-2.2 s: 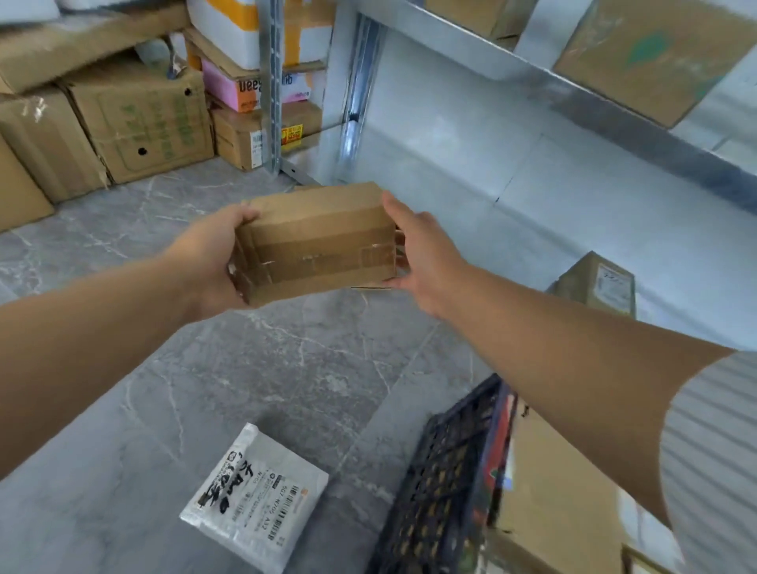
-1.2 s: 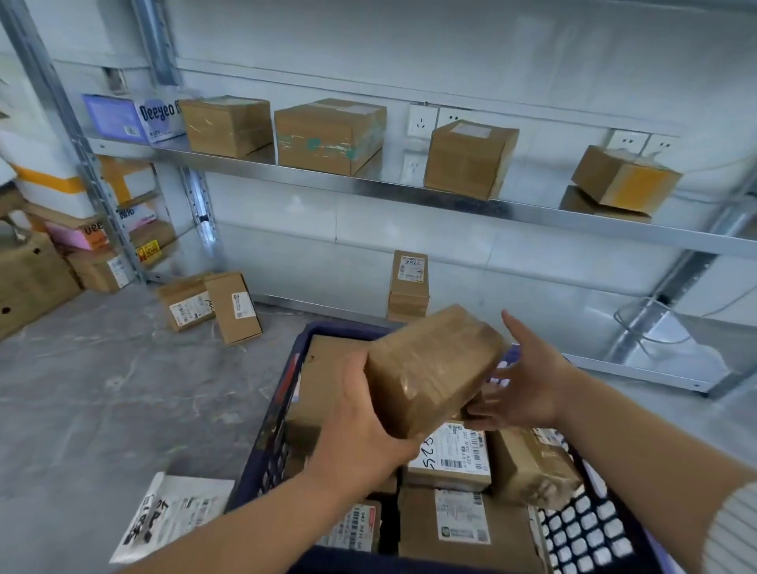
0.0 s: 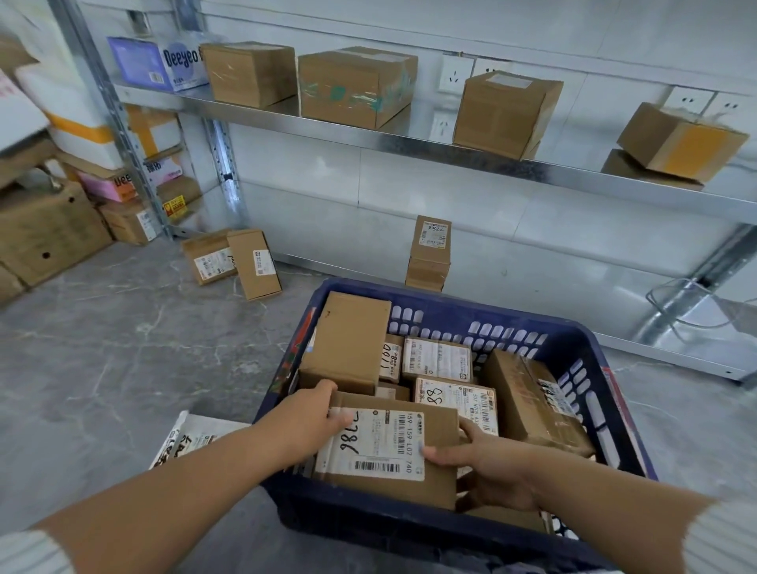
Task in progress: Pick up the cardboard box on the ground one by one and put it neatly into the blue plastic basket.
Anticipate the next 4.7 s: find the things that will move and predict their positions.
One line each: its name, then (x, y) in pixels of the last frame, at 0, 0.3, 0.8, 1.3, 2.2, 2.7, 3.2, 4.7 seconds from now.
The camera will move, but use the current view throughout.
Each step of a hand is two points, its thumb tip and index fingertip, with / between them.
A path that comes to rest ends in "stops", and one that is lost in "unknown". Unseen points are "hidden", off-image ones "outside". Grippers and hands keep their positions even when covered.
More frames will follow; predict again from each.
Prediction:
taped cardboard box marked 7786: (388, 450) (363, 448) (357, 444) (355, 448) (348, 450) stops
plain brown cardboard box: (348, 341) (348, 341) (348, 341) (348, 341) (348, 341) (348, 337) (374, 331) (373, 333)
left hand: (354, 408)/(343, 386) (332, 414)/(328, 402) (369, 461)/(349, 382) (358, 432)/(353, 402) (366, 431)/(350, 351) (366, 399)/(333, 338) (366, 360)/(364, 321) (347, 300)/(350, 298)
right hand: (421, 468)/(433, 416) (379, 456)/(393, 417) (366, 452)/(391, 415) (368, 438)/(386, 421) (354, 420)/(358, 356) (366, 367)/(361, 338) (361, 326)/(411, 329) (421, 286)/(416, 311)

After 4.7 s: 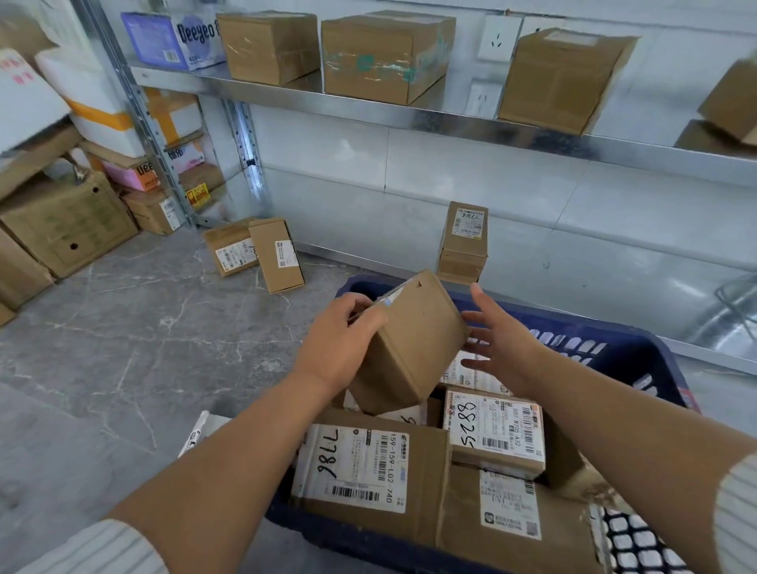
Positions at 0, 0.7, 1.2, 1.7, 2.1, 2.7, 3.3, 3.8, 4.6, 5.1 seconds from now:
plain brown cardboard box: (408, 343) (431, 350) (401, 338) (400, 339) (404, 342) (404, 340) (410, 340) (394, 335) stops
white plastic mailer bag: (203, 432) (203, 432) (203, 432) (203, 432) (203, 432) (203, 432) (203, 432) (203, 432) (225, 459) (203, 287)
left hand: (379, 306)/(383, 303) (399, 308)/(375, 276) (430, 364)/(420, 307) (433, 363)/(420, 306) (440, 374)/(429, 313) (439, 370)/(426, 311) (413, 342)/(407, 296) (215, 350)/(215, 328) (206, 463)/(190, 461) (203, 301)/(192, 290)
right hand: (466, 289)/(457, 315) (462, 333)/(485, 340) (438, 329)/(441, 338) (488, 464)/(465, 372) (505, 471)/(481, 379) (485, 464)/(473, 374) (430, 351)/(449, 297) (247, 321)/(245, 313) (230, 392)/(241, 399) (195, 300)/(237, 252)

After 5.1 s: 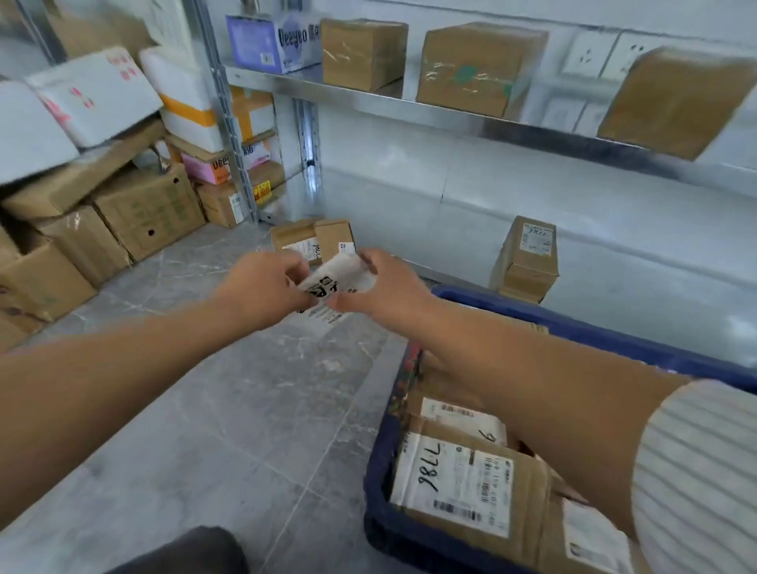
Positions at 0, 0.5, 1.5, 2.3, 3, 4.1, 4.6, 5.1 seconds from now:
white plastic mailer bag: (331, 288) (667, 434) outside outside (651, 417) (609, 414) (617, 417) (608, 416)
left hand: (318, 300)/(310, 289) (613, 408)/(601, 386) (710, 507)/(718, 506) (580, 567)/(592, 556) (618, 410)/(615, 383) (621, 444)/(607, 399) (637, 448)/(622, 394) (528, 323)/(523, 290)
right hand: (320, 300)/(350, 254) (647, 363)/(646, 372) (709, 561)/(689, 558) outside (694, 438)/(680, 434) (638, 412)/(641, 407) (639, 398)/(634, 388) (634, 406)/(628, 418)

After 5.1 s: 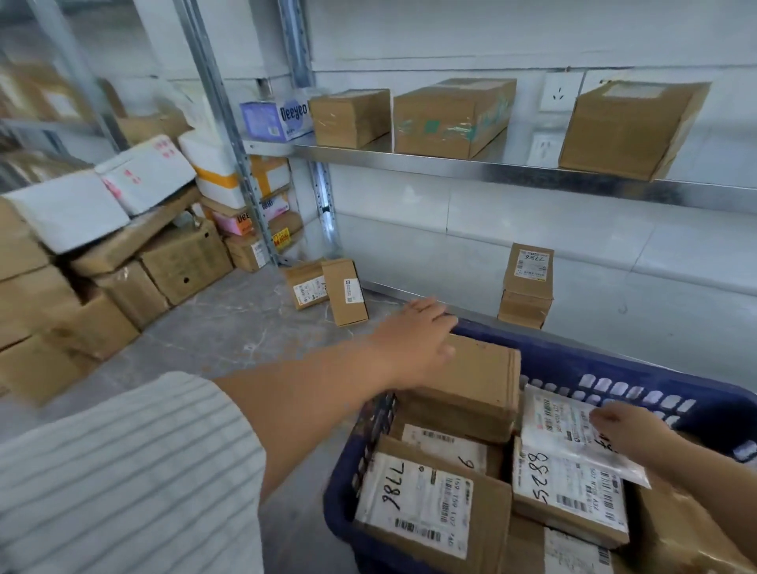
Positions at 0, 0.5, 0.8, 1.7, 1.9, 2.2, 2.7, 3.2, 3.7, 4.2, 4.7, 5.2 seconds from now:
white plastic mailer bag: (576, 432) (551, 418) stops
flat cardboard box with small label: (344, 291) (344, 291) (344, 291) (349, 276) (350, 276) (352, 275) (352, 273) (370, 267) (558, 343) (609, 470) (609, 459) (604, 447)
small cardboard box with large 7786 label: (305, 284) (305, 284) (305, 284) (305, 284) (305, 284) (317, 283) (333, 348) (350, 411) hidden hidden hidden hidden
left hand: (455, 339)/(458, 310) (323, 296)/(319, 283) (331, 290)/(329, 283) (328, 262)/(330, 266) (316, 280)/(301, 254) (323, 286)/(305, 272) (338, 348)/(311, 340) (356, 425)/(328, 387) (480, 329)/(468, 317) (600, 536)/(579, 458) (616, 523)/(597, 452) (653, 543)/(598, 444)
right hand: (595, 420)/(592, 432) (539, 356)/(548, 374) (372, 282)/(374, 293) (354, 290)/(357, 290) (354, 289)/(358, 291) (356, 287)/(360, 291) (354, 287)/(355, 285) (376, 294)/(379, 289) (580, 381)/(561, 370) (636, 498)/(618, 487) (633, 462)/(644, 440) (592, 445)/(595, 416)

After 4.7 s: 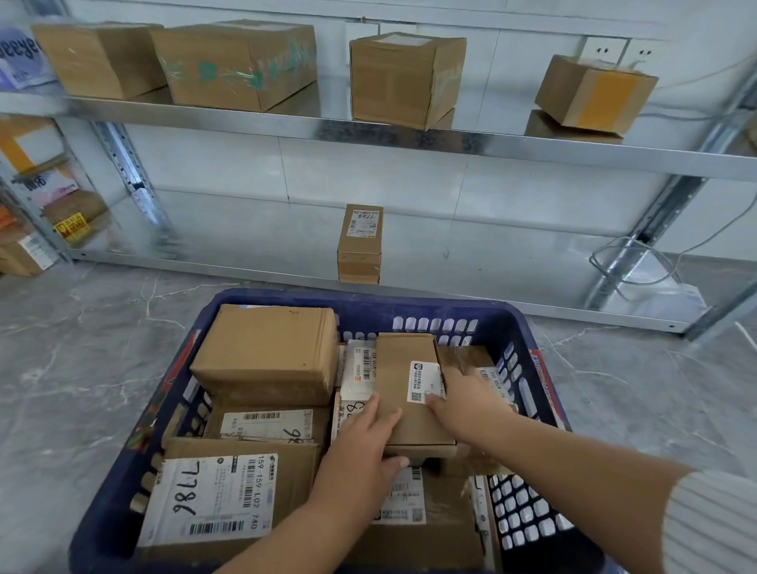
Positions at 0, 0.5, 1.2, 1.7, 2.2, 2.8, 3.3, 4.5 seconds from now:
flat cardboard box with small label: (412, 393) (407, 383) (405, 427) stops
small cardboard box with large 7786 label: hidden hidden (117, 432) (117, 432) (105, 415) outside (276, 412) (456, 407)
left hand: (412, 449)/(399, 390) (432, 457)/(404, 382) (236, 373)/(260, 362) (137, 395)/(130, 385) (164, 406)/(111, 384) (144, 296)/(26, 233) (291, 342)/(260, 333) (353, 421)/(316, 365)
right hand: (430, 389)/(442, 367) (398, 385)/(405, 357) (253, 319)/(249, 325) (122, 363)/(124, 373) (117, 367)/(118, 374) (123, 305)/(100, 229) (352, 344)/(373, 289) (497, 390)/(477, 375)

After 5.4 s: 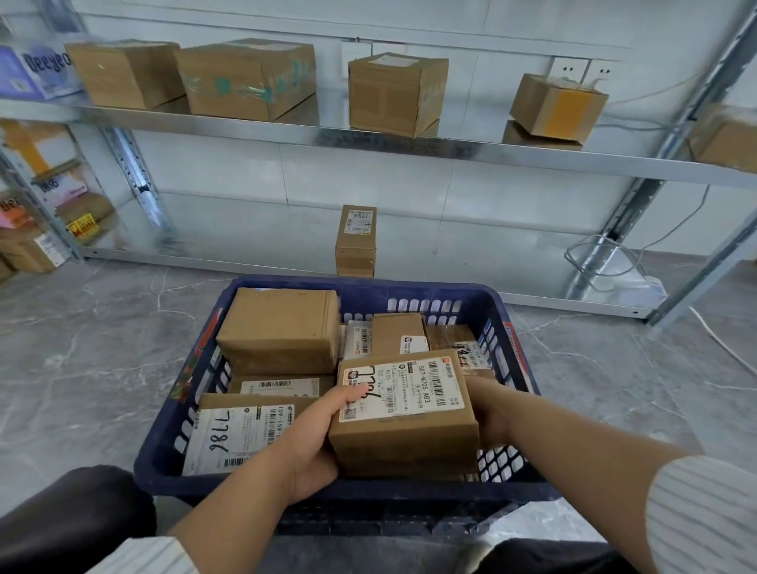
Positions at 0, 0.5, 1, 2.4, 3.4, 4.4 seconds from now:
flat cardboard box with small label: (400, 336) (415, 331) (453, 379) (402, 337) (393, 338) (401, 329)
small cardboard box with large 7786 label: (403, 411) (390, 391) (389, 339) (407, 437) (386, 437) (386, 437)
left hand: (372, 390)/(389, 392) (357, 368)/(374, 371) (355, 310)/(363, 316) (362, 412)/(361, 376) (382, 368)/(373, 330) (327, 367)/(304, 324)
right hand: (428, 383)/(425, 396) (465, 376)/(464, 383) (462, 381)/(464, 385) (456, 311)/(439, 308) (398, 361)/(407, 320) (355, 379)/(390, 338)

